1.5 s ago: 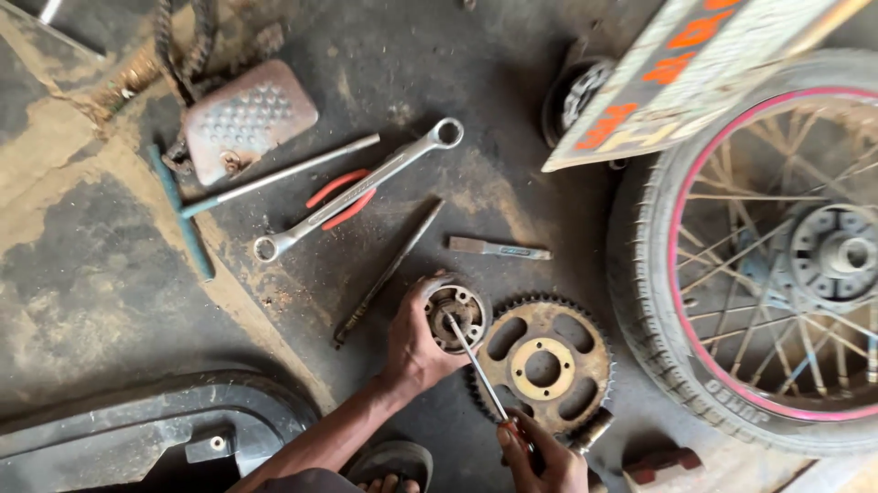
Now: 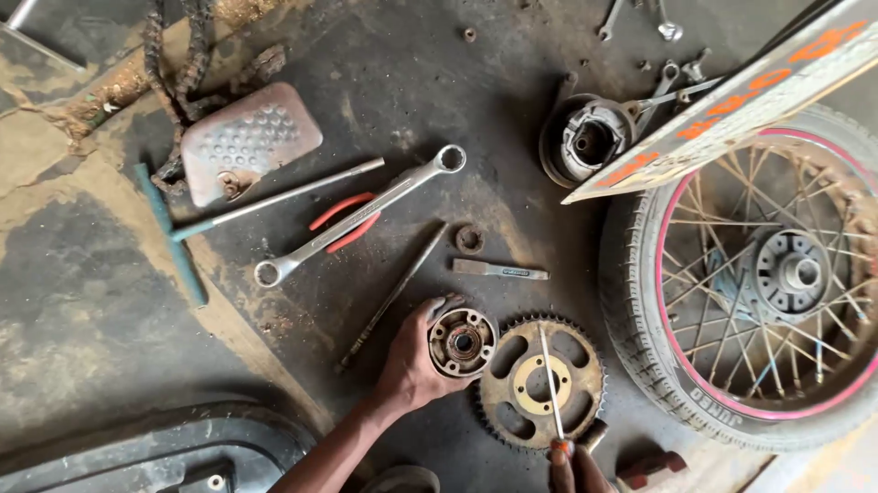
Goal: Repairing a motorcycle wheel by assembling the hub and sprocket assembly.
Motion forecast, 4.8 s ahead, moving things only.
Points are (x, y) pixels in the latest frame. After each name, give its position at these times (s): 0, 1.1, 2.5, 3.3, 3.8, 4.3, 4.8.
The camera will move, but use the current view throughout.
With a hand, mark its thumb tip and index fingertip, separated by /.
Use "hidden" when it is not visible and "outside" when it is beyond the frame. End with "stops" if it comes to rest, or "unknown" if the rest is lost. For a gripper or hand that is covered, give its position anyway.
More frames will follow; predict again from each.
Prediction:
round metal sprocket hub: (462, 342) (453, 405) (471, 415) (471, 425) (470, 408) (465, 371) (458, 368)
left hand: (478, 375)/(442, 301) (456, 427)/(460, 366) (479, 447)/(473, 366) (471, 458)/(484, 379) (468, 417)/(476, 362) (432, 370)/(472, 348) (435, 376)/(464, 350)
right hand: (564, 449)/(561, 445) (452, 419)/(448, 403) (473, 446)/(492, 400) (530, 442)/(514, 417) (483, 461)/(551, 466) (485, 446)/(486, 403) (507, 415)/(487, 411)

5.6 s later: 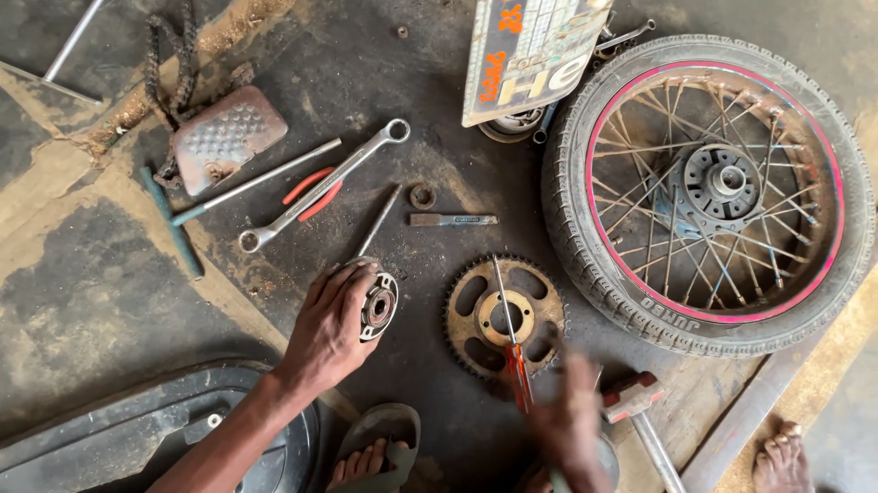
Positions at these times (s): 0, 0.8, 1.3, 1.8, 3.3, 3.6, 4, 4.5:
round metal sprocket hub: (376, 304) (391, 314) (395, 330) (400, 332) (432, 359) (392, 350) (395, 346) (388, 356)
left hand: (382, 324)/(369, 270) (404, 342)/(379, 271) (403, 358)/(395, 290) (396, 355)/(402, 303) (402, 437)/(428, 365) (379, 392)/(348, 327) (384, 386)/(349, 327) (373, 368)/(349, 350)
right hand: (524, 379)/(555, 337) (442, 369)/(441, 355) (405, 348)/(426, 318) (406, 348)/(420, 335) (435, 382)/(430, 354) (400, 389)/(410, 349) (444, 378)/(451, 338) (404, 367)/(426, 331)

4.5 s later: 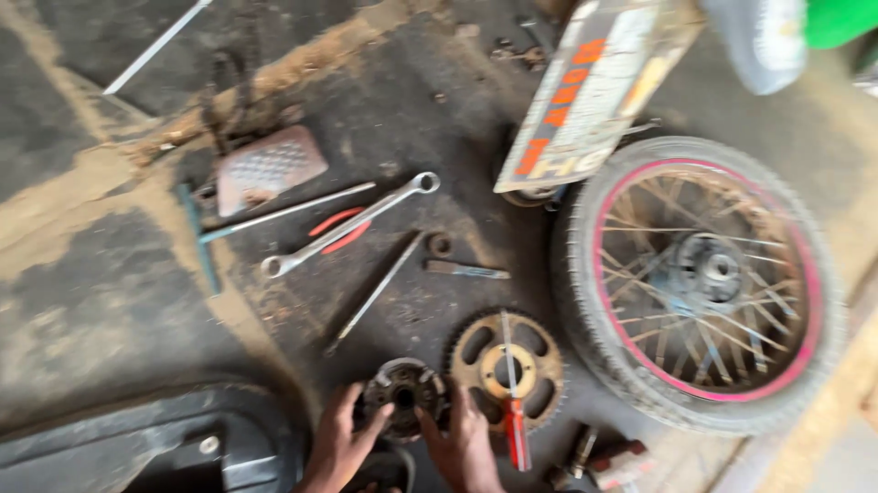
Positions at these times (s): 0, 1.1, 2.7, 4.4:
round metal sprocket hub: (405, 397) (672, 311) (618, 249) hidden
left hand: (386, 408)/(362, 386) (434, 345)/(430, 320) (397, 349)/(392, 334) (85, 255)/(21, 254)
right hand: (422, 410)/(448, 376) (695, 334)/(694, 331) (603, 270)/(636, 209) unknown

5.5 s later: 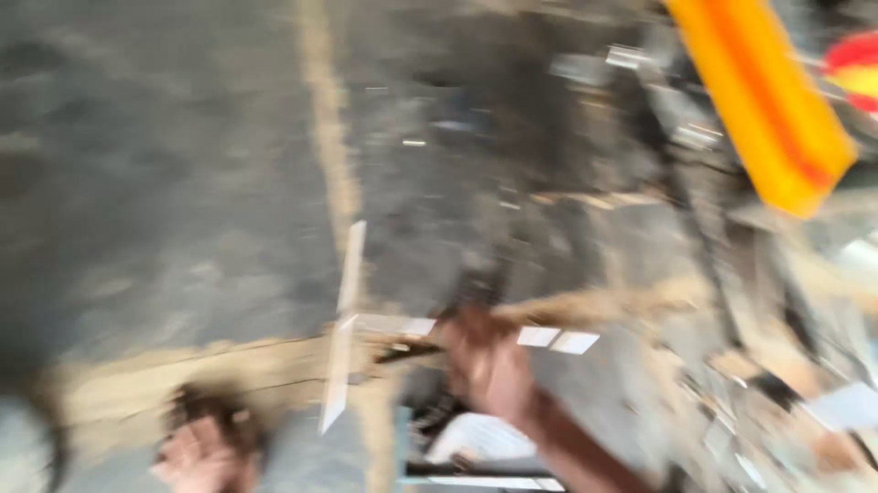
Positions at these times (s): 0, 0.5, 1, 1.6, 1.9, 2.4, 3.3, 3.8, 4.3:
silver T-handle wrench: (460, 333) outside outside outside outside outside outside outside outside
right hand: (500, 344)/(477, 318) outside outside unknown

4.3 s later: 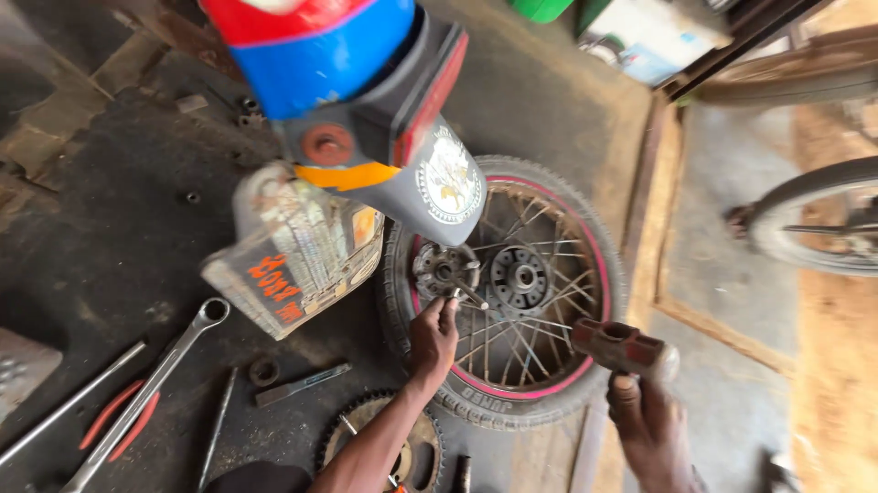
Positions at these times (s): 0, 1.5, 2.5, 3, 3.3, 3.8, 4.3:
silver T-handle wrench: (454, 296) (491, 310) (483, 294) (486, 301) (487, 304) (489, 310) (485, 312)
red-headed hammer: (624, 349) (618, 337) (555, 307) (559, 319) (515, 312) (544, 315) (563, 342)
left hand: (453, 299)/(457, 305) (471, 279)/(479, 314) (458, 274)/(446, 267) (465, 268)/(447, 259) (463, 266)/(445, 255) (461, 279)/(456, 281) (457, 278)/(450, 277)
right hand: (620, 379)/(620, 382) (633, 354)/(617, 349) (554, 321)/(557, 299) (563, 329)/(563, 302) (535, 332)/(538, 311) (526, 324)/(522, 299) (535, 333)/(516, 314)

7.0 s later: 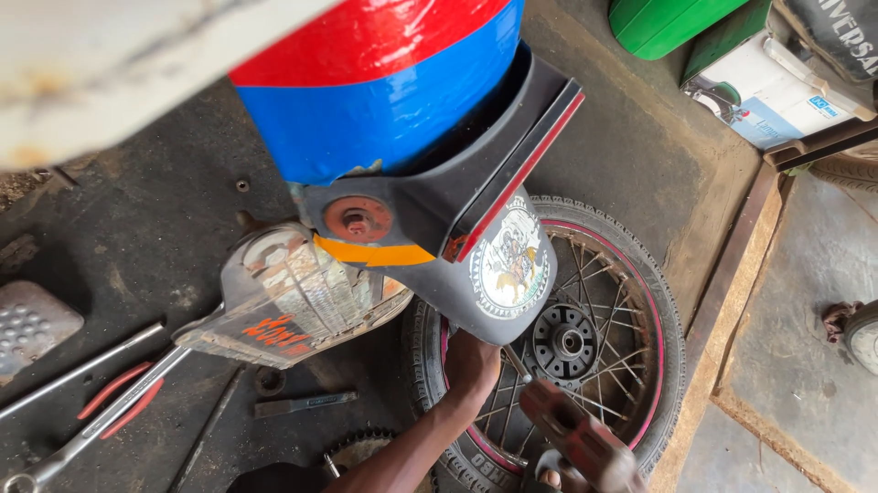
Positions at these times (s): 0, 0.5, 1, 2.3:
left hand: (493, 325)/(486, 336) (494, 312)/(489, 309) (491, 329)/(485, 330) (496, 323)/(492, 321)

